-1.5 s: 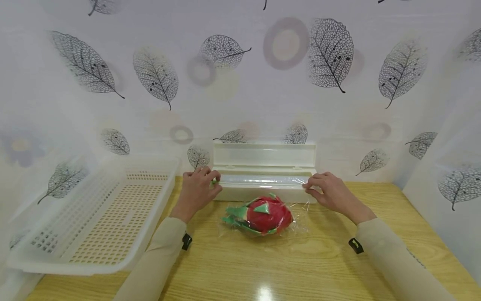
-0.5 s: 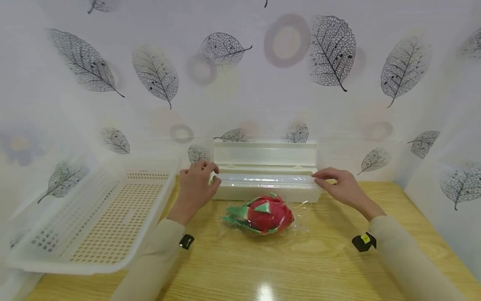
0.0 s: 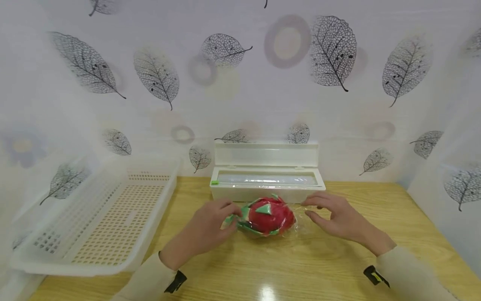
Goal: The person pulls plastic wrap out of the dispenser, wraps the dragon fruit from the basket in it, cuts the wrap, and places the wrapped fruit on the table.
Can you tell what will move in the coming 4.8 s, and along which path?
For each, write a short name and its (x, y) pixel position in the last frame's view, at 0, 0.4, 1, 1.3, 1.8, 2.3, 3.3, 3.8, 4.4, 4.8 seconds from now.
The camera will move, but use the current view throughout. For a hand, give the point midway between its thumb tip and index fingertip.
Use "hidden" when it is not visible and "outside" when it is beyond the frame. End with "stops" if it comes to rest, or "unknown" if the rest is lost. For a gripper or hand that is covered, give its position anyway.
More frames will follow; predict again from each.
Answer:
red dragon fruit with green leaves: (265, 217) (265, 216) (266, 214) (265, 211) (265, 210) (265, 210) (266, 224) (264, 230) stops
sheet of clear plastic wrap: (268, 217) (268, 217) (268, 214) (267, 212) (267, 211) (267, 211) (267, 225) (267, 232) stops
left hand: (238, 220) (247, 224) (251, 223) (250, 218) (250, 215) (250, 215) (253, 223) (246, 216) (224, 226) (225, 220)
right hand: (304, 211) (288, 228) (283, 221) (280, 216) (279, 208) (279, 210) (279, 222) stops

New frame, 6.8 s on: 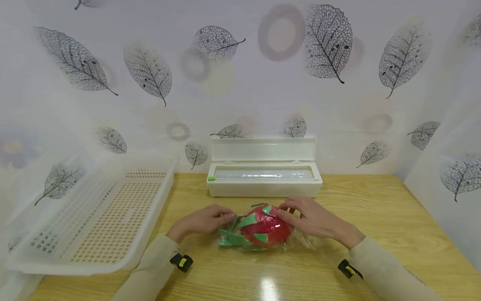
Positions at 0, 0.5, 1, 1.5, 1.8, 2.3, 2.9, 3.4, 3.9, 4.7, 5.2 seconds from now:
left hand: (235, 220) (226, 204) (224, 234) (226, 228) (226, 229) (215, 215) (233, 224) (228, 208) (268, 216) (278, 213) (276, 211)
right hand: (278, 214) (275, 213) (275, 212) (276, 211) (276, 212) (276, 212) (275, 212) (289, 205) (304, 225) (289, 202) (285, 203)

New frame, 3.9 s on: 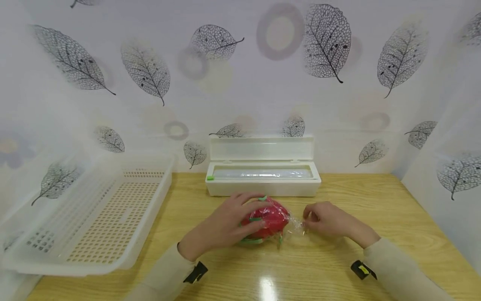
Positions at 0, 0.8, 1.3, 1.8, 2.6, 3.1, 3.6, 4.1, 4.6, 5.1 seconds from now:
left hand: (267, 216) (277, 212) (275, 211) (272, 207) (253, 212) (254, 214) (254, 213) (253, 213) (254, 212) (239, 213)
right hand: (303, 224) (288, 202) (284, 202) (286, 211) (291, 217) (287, 213) (287, 211) (288, 210) (284, 207) (285, 219)

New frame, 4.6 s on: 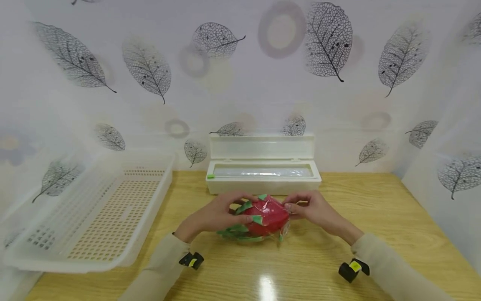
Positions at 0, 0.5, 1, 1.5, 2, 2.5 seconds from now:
red dragon fruit with green leaves: (259, 217) (259, 219) (254, 213) (262, 211) (264, 210) (271, 206)
sheet of clear plastic wrap: (262, 217) (261, 219) (255, 213) (263, 211) (265, 210) (271, 206)
left hand: (255, 211) (239, 212) (232, 219) (233, 211) (229, 219) (236, 214)
right hand: (285, 206) (285, 218) (273, 210) (278, 209) (280, 208) (287, 205)

